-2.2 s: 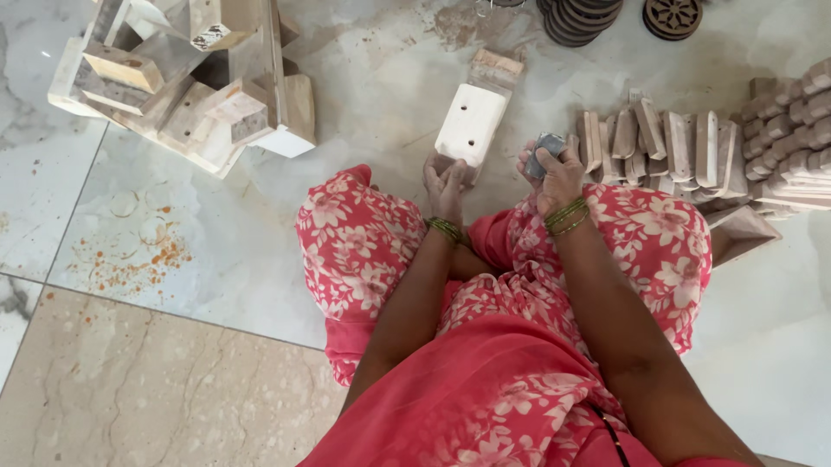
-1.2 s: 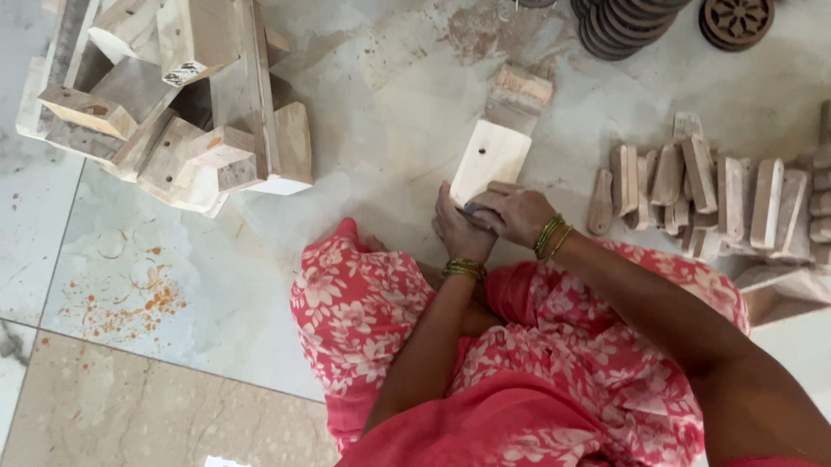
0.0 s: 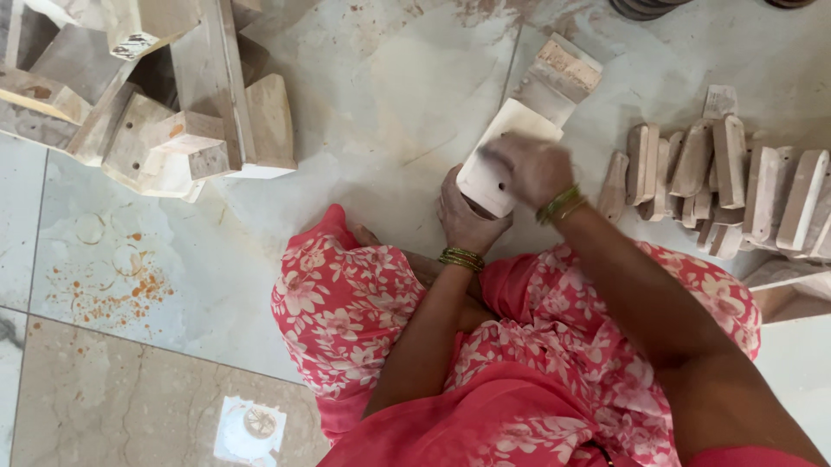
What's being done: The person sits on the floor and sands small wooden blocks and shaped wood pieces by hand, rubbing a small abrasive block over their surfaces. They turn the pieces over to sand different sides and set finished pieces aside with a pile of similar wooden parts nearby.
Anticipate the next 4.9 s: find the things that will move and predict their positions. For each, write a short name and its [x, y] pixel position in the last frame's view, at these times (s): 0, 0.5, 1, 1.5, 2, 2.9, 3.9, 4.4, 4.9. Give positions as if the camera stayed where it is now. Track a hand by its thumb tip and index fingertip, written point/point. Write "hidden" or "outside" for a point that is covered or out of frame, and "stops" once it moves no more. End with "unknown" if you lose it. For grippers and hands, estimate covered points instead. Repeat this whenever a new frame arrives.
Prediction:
wooden piece with pale two-holed block: [523, 136] [524, 132] [524, 131] [521, 134] [520, 134] [517, 132] [516, 133] [516, 126] [519, 117]
small grey abrasive block: [495, 156] [500, 147] [515, 132] [524, 122] [522, 127] [523, 127] [537, 120] [528, 136] [515, 168]
left hand: [509, 210]/[459, 166] [511, 212]/[458, 164] [511, 209]/[458, 162] [510, 209]/[458, 162] [510, 211]/[457, 163] [508, 205]/[454, 160] [509, 212]/[455, 162] [508, 200]/[455, 155] [477, 194]/[455, 139]
right hand: [488, 156]/[489, 151] [495, 146]/[492, 140] [507, 133]/[506, 125] [510, 126]/[517, 121] [510, 132]/[516, 125] [508, 132]/[513, 122] [522, 127]/[535, 118] [520, 142]/[521, 132] [514, 174]/[514, 159]

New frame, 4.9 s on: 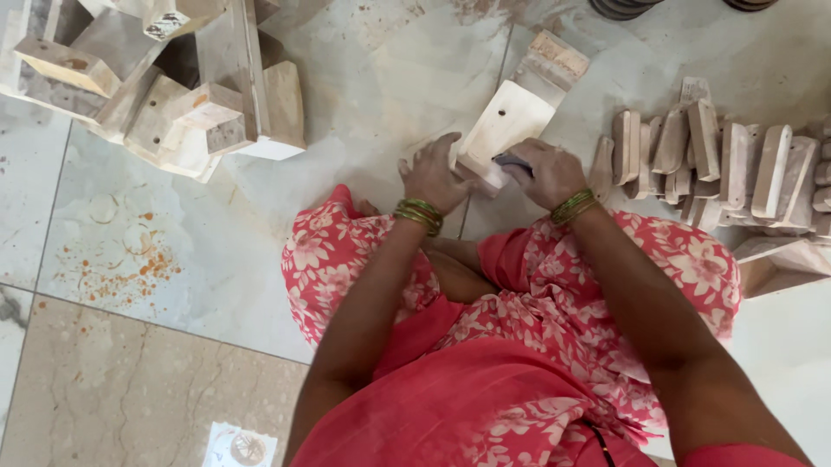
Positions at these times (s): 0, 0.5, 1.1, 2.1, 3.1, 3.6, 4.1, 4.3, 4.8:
wooden piece with pale two-holed block: [515, 114] [516, 123] [515, 119] [512, 119] [522, 117] [515, 122] [520, 132] [522, 133] [513, 135]
small grey abrasive block: [512, 162] [527, 155] [482, 165] [461, 162] [468, 158] [496, 133] [538, 93] [586, 134] [563, 142]
left hand: [476, 188]/[455, 136] [446, 191]/[453, 156] [449, 146]/[436, 119] [436, 129]/[433, 128] [440, 126]/[442, 124] [439, 125]/[424, 113] [487, 154]/[450, 127] [496, 183]/[462, 134] [472, 164]/[447, 135]
right hand: [511, 168]/[511, 154] [521, 163]/[524, 151] [480, 164]/[477, 158] [469, 170]/[462, 166] [479, 166]/[468, 161] [510, 146]/[486, 129] [551, 101]/[539, 88] [600, 134]/[587, 133] [564, 151]/[563, 145]

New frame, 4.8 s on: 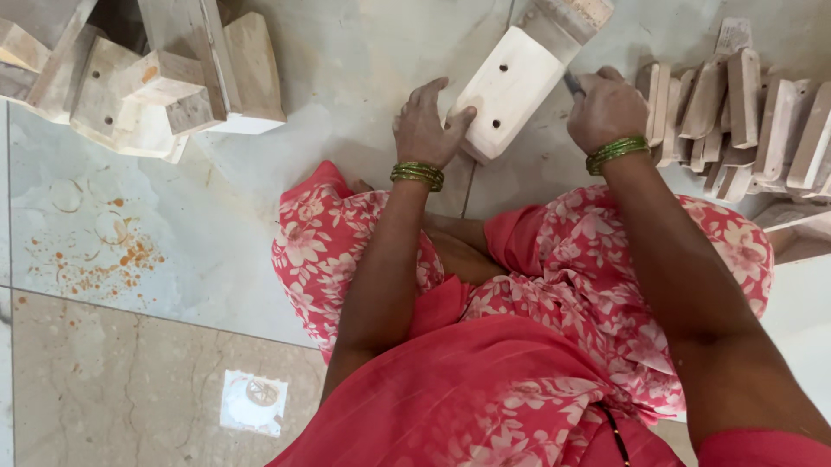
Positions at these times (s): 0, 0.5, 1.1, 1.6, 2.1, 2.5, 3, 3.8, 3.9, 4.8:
wooden piece with pale two-holed block: [519, 78] [498, 70] [487, 65] [486, 68] [478, 71] [478, 71] [478, 71] [478, 71] [478, 71] [499, 54]
small grey abrasive block: [574, 86] [535, 105] [552, 83] [533, 111] [520, 140] [512, 130] [508, 123] [506, 130] [505, 135] [536, 59]
left hand: [471, 114]/[443, 79] [435, 82]/[405, 66] [416, 79]/[384, 60] [429, 83]/[396, 61] [441, 125]/[436, 141] [469, 192]/[468, 206] [356, 83]/[348, 78] [400, 173]/[394, 179] [412, 180]/[408, 188] [464, 120]/[406, 47]
right hand: [576, 96]/[574, 89] [534, 106]/[534, 106] [561, 87]/[557, 75] [539, 113]/[536, 103] [533, 140]/[527, 131] [519, 133]/[521, 124] [521, 128]/[516, 115] [521, 134]/[514, 121] [517, 138]/[512, 125] [543, 66]/[542, 56]

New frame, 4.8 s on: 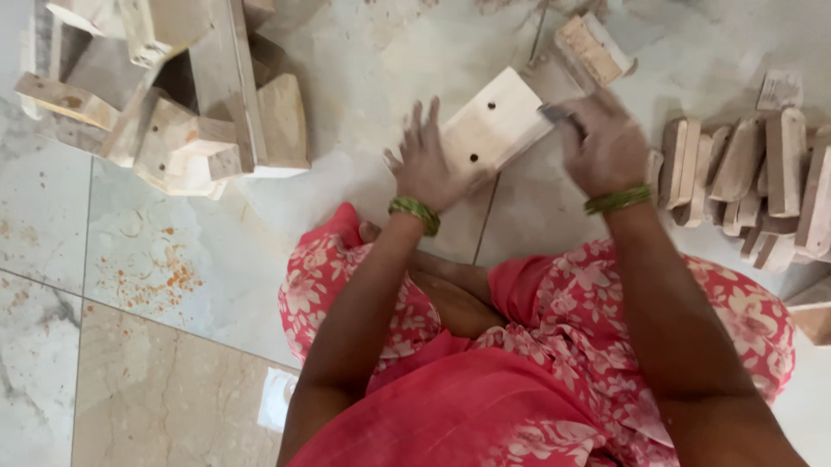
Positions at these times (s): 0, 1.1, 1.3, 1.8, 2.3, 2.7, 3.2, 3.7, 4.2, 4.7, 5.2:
wooden piece with pale two-holed block: [517, 110] [533, 97] [529, 100] [523, 107] [526, 101] [527, 100] [527, 98] [527, 100] [528, 98] [528, 103] [526, 105]
small grey abrasive block: [556, 114] [485, 177] [559, 109] [552, 91] [464, 166] [501, 130] [490, 141] [485, 147] [469, 158] [499, 142] [554, 87]
left hand: [485, 169]/[429, 100] [486, 198]/[453, 117] [485, 198]/[454, 120] [448, 160]/[449, 108] [448, 154]/[440, 100] [450, 154]/[442, 101] [449, 153]/[442, 103] [448, 155]/[441, 105] [448, 156]/[441, 106] [449, 156]/[444, 110] [446, 159]/[445, 113]
right hand: [563, 121]/[562, 112] [508, 182]/[493, 169] [560, 116]/[555, 103] [556, 103]/[544, 87] [483, 168]/[471, 156] [525, 138]/[504, 125] [521, 161]/[491, 138] [517, 155]/[490, 140] [512, 161]/[484, 149] [524, 162]/[499, 145] [575, 112]/[550, 76]

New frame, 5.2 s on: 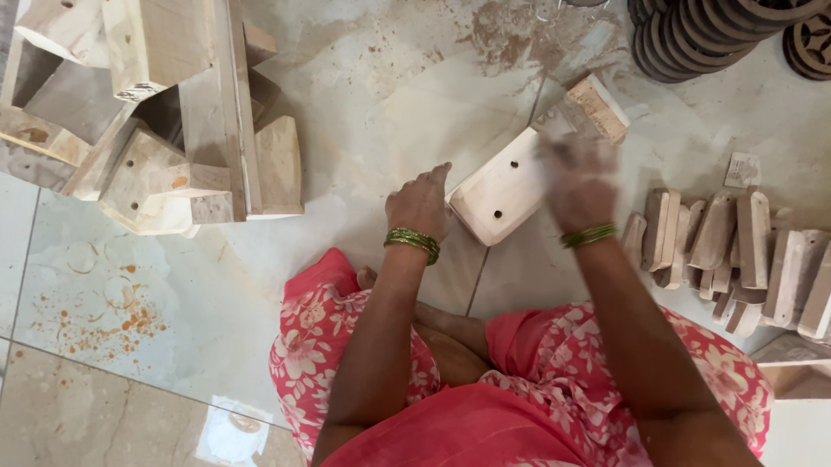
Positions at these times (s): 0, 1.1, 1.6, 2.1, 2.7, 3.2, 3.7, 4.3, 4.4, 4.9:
wooden piece with pale two-holed block: [527, 167] [528, 169] [528, 168] [528, 167] [527, 167] [531, 156] [509, 155] stops
small grey abrasive block: [548, 148] [592, 150] [572, 156] [550, 158] [522, 169] [498, 195] [519, 173] [499, 203] [523, 182] [521, 186]
left hand: [443, 208]/[444, 164] [446, 208]/[446, 163] [440, 207]/[448, 162] [438, 200]/[452, 156] [442, 197]/[456, 154] [501, 224]/[463, 150] [481, 211]/[447, 143] [484, 197]/[440, 140] [485, 199]/[439, 143] [487, 201]/[441, 148]
right hand: [567, 174]/[545, 137] [581, 154]/[580, 142] [571, 156]/[562, 144] [549, 153]/[543, 144] [541, 199]/[521, 177] [510, 205]/[498, 186] [531, 189]/[534, 172] [493, 212]/[496, 202] [509, 194]/[510, 187] [511, 192]/[521, 187]

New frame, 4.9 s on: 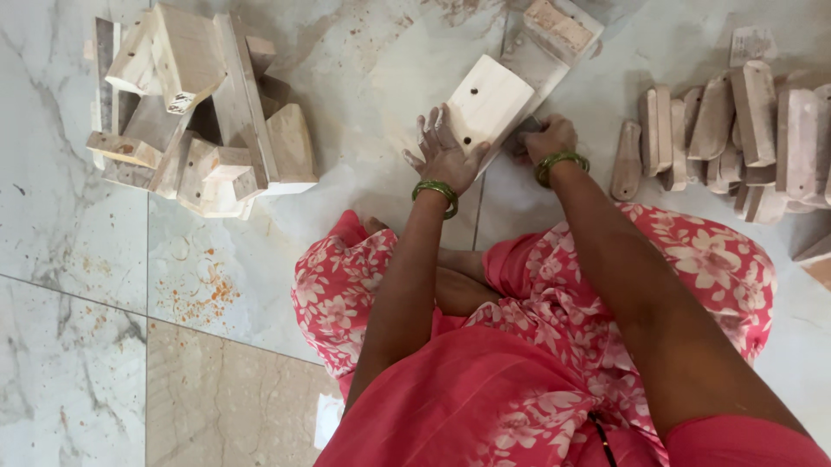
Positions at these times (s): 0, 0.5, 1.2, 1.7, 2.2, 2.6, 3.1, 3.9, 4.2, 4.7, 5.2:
wooden piece with pale two-holed block: [504, 91] [506, 83] [510, 84] [530, 98] [526, 102] [527, 99] [527, 99] [626, 67] [666, 35] [696, 18] [678, 24]
small grey abrasive block: [528, 127] [520, 143] [548, 125] [506, 138] [432, 150] [486, 157] [475, 175] [513, 114] [544, 68] [568, 71] [516, 123]
left hand: [490, 146]/[438, 106] [500, 135]/[444, 94] [494, 150]/[443, 85] [476, 145]/[486, 124] [443, 153]/[444, 147] [480, 173]/[428, 128] [260, 146]/[196, 156] [263, 153]/[203, 160] [252, 153]/[196, 163] [252, 156]/[200, 165] [259, 149]/[193, 170]
right hand: [519, 134]/[530, 129] [508, 147]/[516, 136] [541, 123]/[552, 116] [510, 141]/[521, 120] [485, 159]/[485, 126] [491, 160]/[489, 157] [484, 166]/[484, 160] [511, 114]/[534, 104] [547, 72]/[565, 59] [579, 70]/[591, 61] [521, 119]/[528, 108]

